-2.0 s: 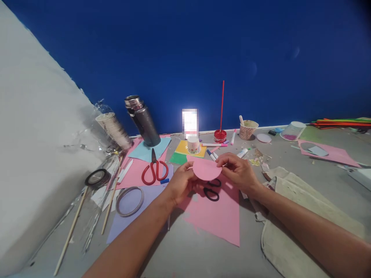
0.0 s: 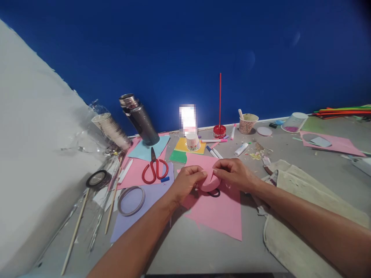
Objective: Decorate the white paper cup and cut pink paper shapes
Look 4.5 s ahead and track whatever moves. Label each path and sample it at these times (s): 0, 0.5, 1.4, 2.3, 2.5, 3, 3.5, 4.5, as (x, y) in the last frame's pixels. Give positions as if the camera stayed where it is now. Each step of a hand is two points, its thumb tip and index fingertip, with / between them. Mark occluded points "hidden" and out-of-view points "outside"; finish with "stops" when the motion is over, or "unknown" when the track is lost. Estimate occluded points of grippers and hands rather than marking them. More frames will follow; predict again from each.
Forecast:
pink paper circle: (210, 180) (208, 183) (206, 165) (209, 166) (209, 164) (208, 164) (208, 166) (207, 170)
left hand: (210, 173)/(203, 180) (210, 173)/(200, 181) (201, 162)/(198, 167) (211, 172)/(206, 172) (212, 172)/(208, 171) (215, 174)/(213, 172) (219, 178)/(216, 176) (203, 167)/(204, 169)
right hand: (213, 171)/(216, 177) (211, 178)/(219, 183) (211, 172)/(214, 175) (212, 169)/(212, 168) (212, 169)/(211, 168) (211, 168)/(211, 168) (211, 166)/(216, 170) (215, 163)/(215, 160)

